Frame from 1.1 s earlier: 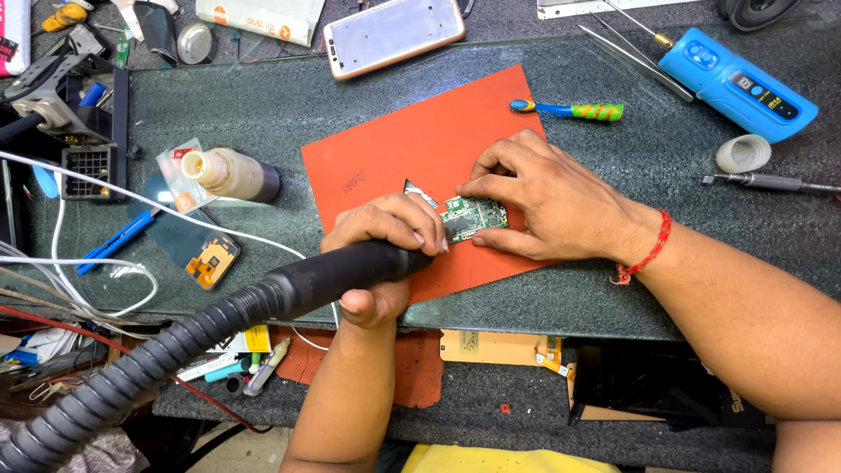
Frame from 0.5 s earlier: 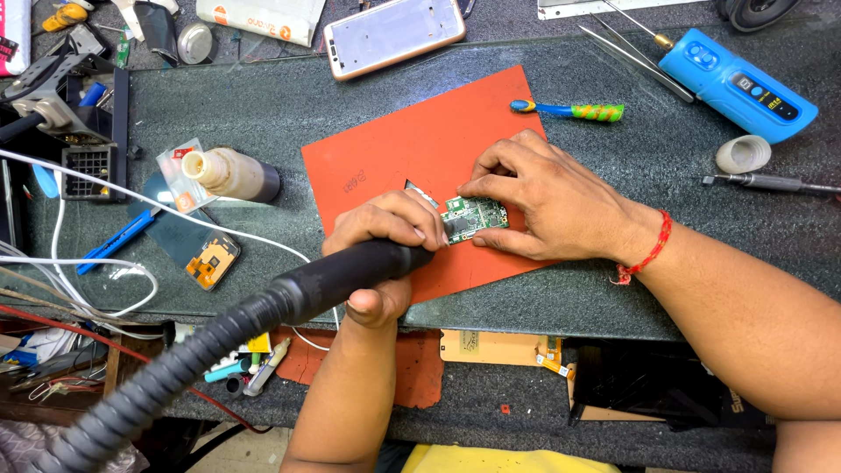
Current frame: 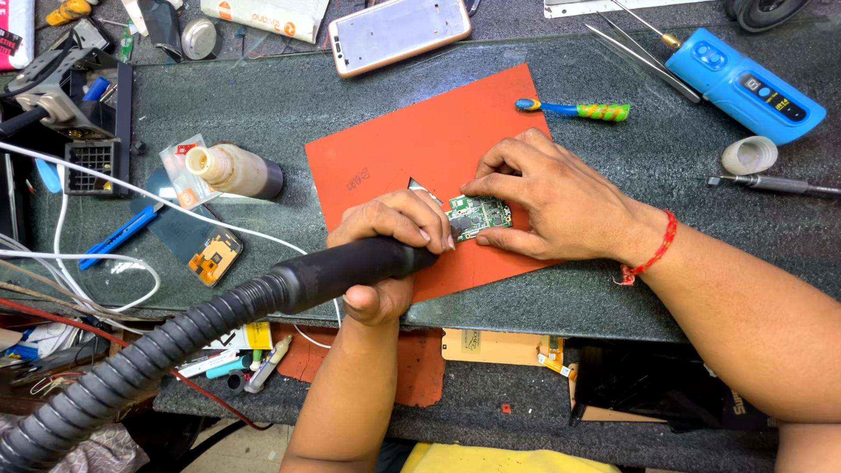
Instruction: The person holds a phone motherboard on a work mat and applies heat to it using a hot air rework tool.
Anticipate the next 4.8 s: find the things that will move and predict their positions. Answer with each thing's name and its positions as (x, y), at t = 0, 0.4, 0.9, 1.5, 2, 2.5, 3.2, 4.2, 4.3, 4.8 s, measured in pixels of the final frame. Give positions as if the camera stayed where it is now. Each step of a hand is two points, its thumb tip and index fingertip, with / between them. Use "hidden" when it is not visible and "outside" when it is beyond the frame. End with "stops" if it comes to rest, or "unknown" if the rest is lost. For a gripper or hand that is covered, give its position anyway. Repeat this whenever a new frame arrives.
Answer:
left hand: (355, 306)/(419, 241) (352, 307)/(417, 237) (359, 305)/(417, 235) (336, 301)/(411, 235) (356, 296)/(416, 231) (346, 293)/(412, 229) (355, 296)/(418, 230) (369, 307)/(424, 235) (359, 311)/(422, 239) (353, 289)/(418, 224)

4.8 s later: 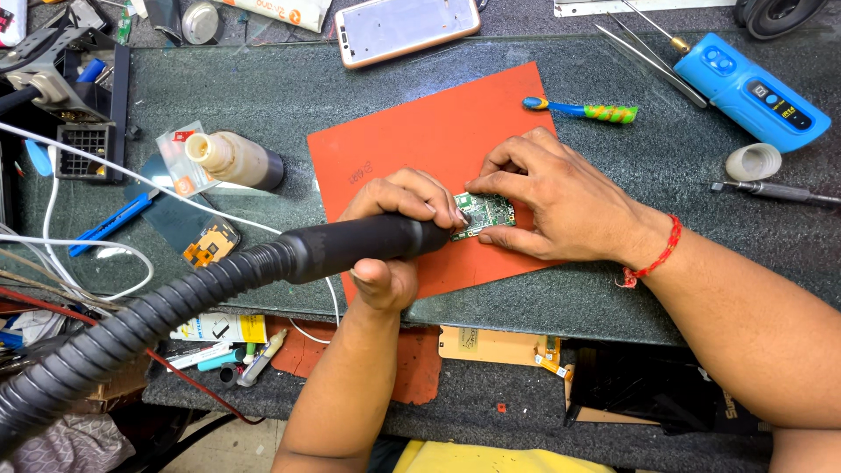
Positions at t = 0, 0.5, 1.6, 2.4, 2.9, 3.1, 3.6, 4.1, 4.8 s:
black hot air gun with hose: (365, 242) (371, 248) (372, 249) (381, 253) (358, 255) (362, 251) (357, 255) (361, 269) (118, 416)
left hand: (362, 280)/(425, 217) (375, 289)/(431, 227) (375, 292)/(430, 227) (391, 298)/(439, 226) (352, 293)/(416, 223) (362, 292)/(421, 224) (341, 299)/(423, 239) (353, 309)/(419, 235) outside
right hand: (487, 242)/(475, 192) (487, 243)/(476, 192) (488, 243)/(477, 192) (487, 241)/(477, 192) (486, 241)/(476, 192) (485, 241)/(475, 191) (487, 240)/(476, 192) (489, 243)/(477, 194) (489, 265)/(478, 221)

